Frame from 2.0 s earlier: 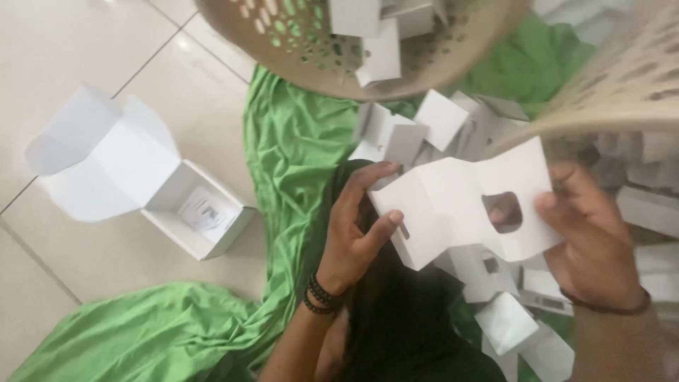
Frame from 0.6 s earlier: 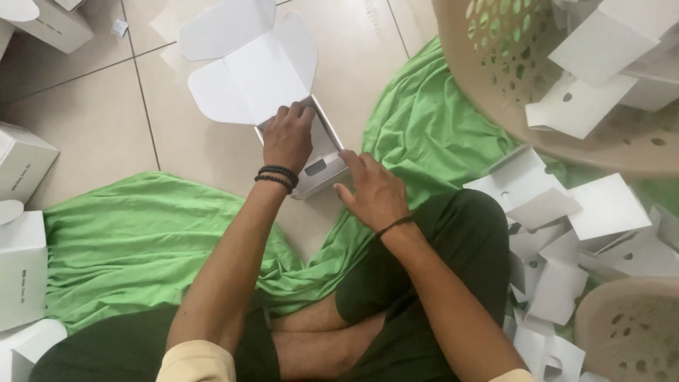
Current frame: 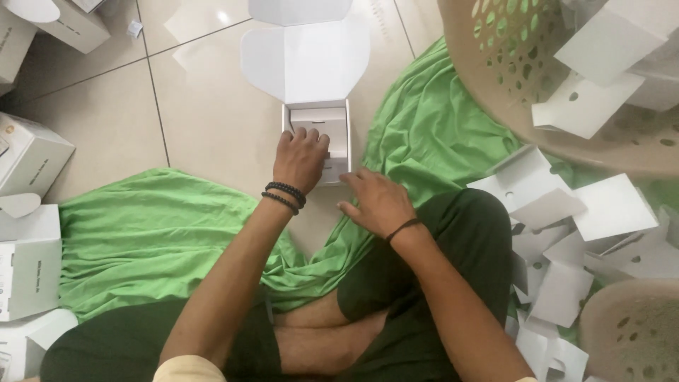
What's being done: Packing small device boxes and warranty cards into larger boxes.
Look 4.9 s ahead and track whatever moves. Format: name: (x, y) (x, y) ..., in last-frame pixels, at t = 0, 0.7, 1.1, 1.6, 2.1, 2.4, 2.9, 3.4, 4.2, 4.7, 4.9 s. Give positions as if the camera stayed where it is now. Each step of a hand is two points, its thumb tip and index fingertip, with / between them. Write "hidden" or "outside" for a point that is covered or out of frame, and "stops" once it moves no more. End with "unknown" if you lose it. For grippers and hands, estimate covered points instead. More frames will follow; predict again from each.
white device box with hinged lid: (317, 136) (317, 136) (317, 136) (317, 136) (317, 136) (317, 136) (317, 136) (321, 165) (323, 161) (310, 166) (310, 169)
white cardboard insert with cutout: (323, 133) (307, 142) (307, 142) hidden hidden hidden hidden hidden hidden hidden hidden
white notched cardboard tray insert: (615, 40) (595, 38) (442, 30) (298, 101) (312, 159) (324, 167) (314, 168) (315, 171) (319, 172) (300, 160) (301, 170)
left hand: (318, 151)/(319, 148) (390, 146)/(381, 137) (406, 140)/(359, 73) (305, 154)/(256, 106) (286, 165)/(277, 107) (300, 178)/(288, 119) (294, 178)/(280, 124) (297, 191)/(280, 143) (304, 200)/(295, 160) (285, 179)/(266, 145) (263, 146)/(229, 138)
right hand: (343, 205)/(347, 180) (595, 62)/(642, 47) (434, 94)/(455, 80) (311, 159)/(329, 145) (351, 129)/(355, 105) (350, 130)/(351, 121) (337, 138)/(343, 139) (339, 155)/(337, 148) (346, 160)/(335, 134) (339, 190)/(326, 134) (337, 157)/(358, 109)

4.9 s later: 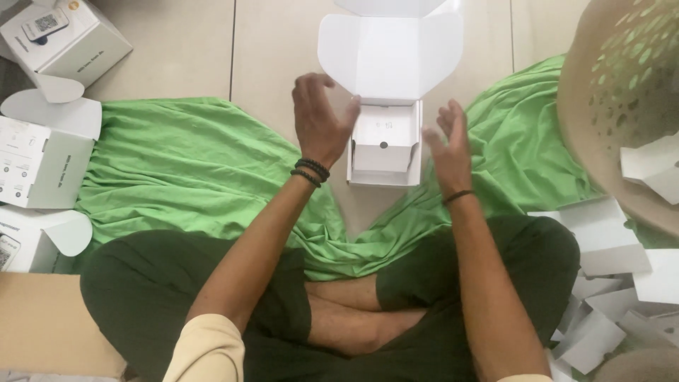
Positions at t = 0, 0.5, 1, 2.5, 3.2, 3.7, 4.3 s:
white device box with hinged lid: (385, 140) (387, 129) (387, 142) (394, 162) (397, 122) (408, 115) (409, 114)
left hand: (357, 102)/(329, 83) (309, 59)/(347, 61) (324, 71)/(353, 87) (366, 123)/(353, 101) (345, 85)/(358, 102) (373, 96)/(366, 98) (379, 97)/(371, 70)
right hand: (419, 137)/(453, 101) (493, 66)/(444, 64) (477, 109)/(439, 101) (435, 114)/(416, 116) (461, 112)/(454, 106) (462, 111)/(461, 104) (465, 107)/(474, 82)

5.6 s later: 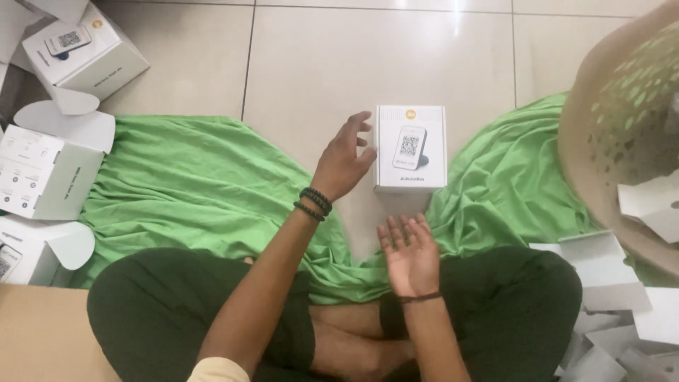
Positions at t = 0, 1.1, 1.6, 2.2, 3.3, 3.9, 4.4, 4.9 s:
white device box with hinged lid: (64, 183) (64, 183) (75, 164) (95, 164) (410, 184) (412, 198) (418, 205) (421, 205)
left hand: (373, 149)/(366, 114) (357, 155)/(347, 132) (169, 156)/(131, 126) (130, 193)/(58, 152) (356, 187)/(357, 148) (368, 179)/(365, 171) (382, 206)/(367, 173) (389, 240)/(371, 187)
right hand: (412, 221)/(419, 205) (370, 146)/(381, 122) (264, 187)/(264, 163) (272, 202)/(270, 186) (456, 162)/(453, 145) (450, 172)/(452, 162) (498, 163)/(501, 156) (484, 141)/(511, 141)

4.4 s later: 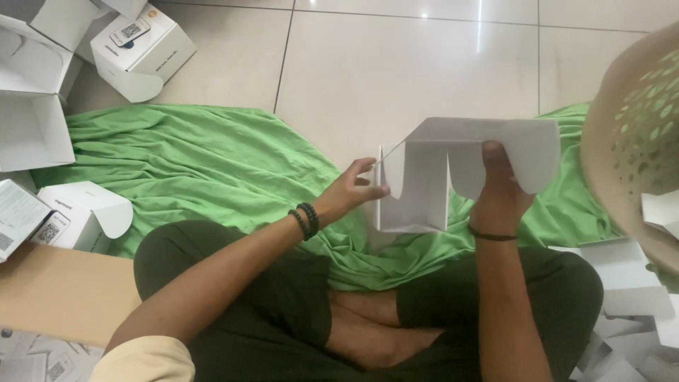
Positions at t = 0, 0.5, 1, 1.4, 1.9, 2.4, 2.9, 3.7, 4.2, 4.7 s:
Jio warranty card: hidden hidden hidden hidden hidden outside (134, 350) (13, 328) (4, 299) outside
white leaflet with dense text: hidden hidden hidden hidden hidden hidden hidden outside outside (13, 376)
left hand: (385, 188)/(372, 159) (391, 223)/(376, 174) (387, 225)/(372, 175) (386, 220)/(372, 171) (372, 200)/(365, 139) (16, 301)/outside (158, 330)/(116, 305) (21, 350)/(18, 335) (15, 350)/outside (59, 344)/(75, 345)
right hand: (498, 146)/(501, 140) (484, 125)/(511, 126) (469, 144)/(477, 152) (427, 175)/(437, 149) (382, 168)/(401, 126) (62, 329)/outside (101, 359)/(85, 336) (68, 315)/(61, 298) (62, 264)/(62, 262) (55, 260)/(53, 255)

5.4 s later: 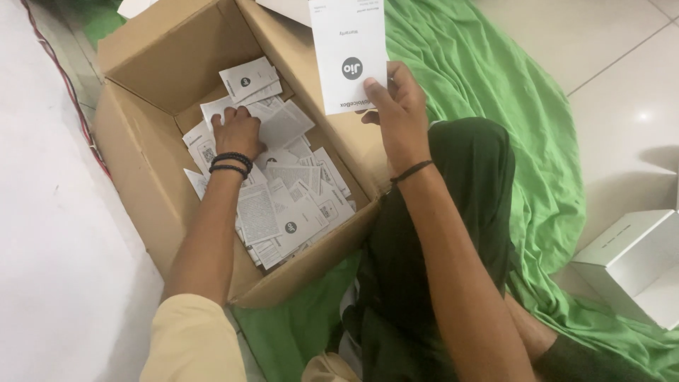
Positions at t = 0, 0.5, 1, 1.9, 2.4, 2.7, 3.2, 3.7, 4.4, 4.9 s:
Jio warranty card: (350, 55) (335, 127) (321, 92) (354, 78) (353, 83) (372, 45) outside (652, 262) outside outside
white leaflet with dense text: (284, 125) (325, 193) (325, 193) (325, 193) (325, 193) (325, 193) hidden hidden hidden hidden
white booklet with QR picture: (221, 115) (263, 111) (301, 131) (391, 57) (391, 58) (412, 33) hidden hidden hidden hidden
left hand: (263, 151)/(257, 128) (255, 87)/(262, 90) (279, 88)/(291, 78) (249, 82)/(253, 76) (277, 111)/(273, 110) (362, 72)/(368, 81) outside outside outside outside
right hand: (370, 80)/(366, 76) (362, 95)/(359, 91) (356, 84)/(354, 84) (357, 87)/(358, 69) (357, 91)/(357, 74) (386, 71)/(388, 56) outside (669, 264)/outside outside outside

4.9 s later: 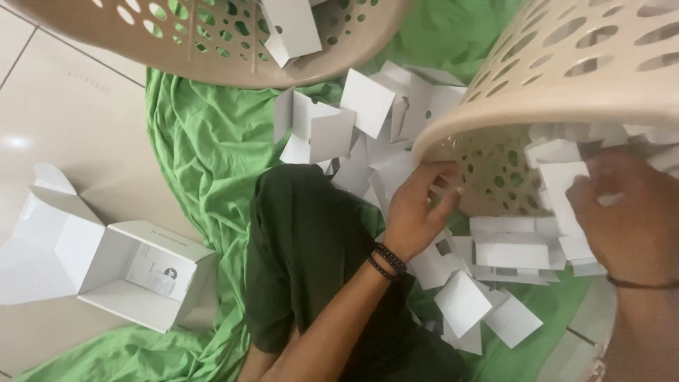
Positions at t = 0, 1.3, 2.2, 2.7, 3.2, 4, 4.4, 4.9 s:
white device box with hinged lid: (146, 274) (186, 286) (126, 320) stops
white cardboard insert with cutout: (568, 202) (146, 316) (136, 304) (136, 304) (136, 304) hidden hidden hidden
white notched cardboard tray insert: (292, 32) (292, 32) (292, 32) (254, 56) (84, 288) (132, 315) (139, 312) (120, 300)
left hand: (456, 194)/(453, 170) (170, 323)/(150, 319) (190, 254)/(162, 242) (209, 229)/(182, 213) (75, 349)/outside (151, 335)/(85, 327) (154, 333)/(87, 329) (135, 314)/(67, 311)
right hand: (579, 185)/(594, 167) (132, 303)/(103, 311) (226, 121)/(207, 109) (257, 60)/(258, 23) (147, 219)/(162, 218) (119, 287)/(102, 276) (136, 285)/(123, 277) (186, 271)/(114, 263)

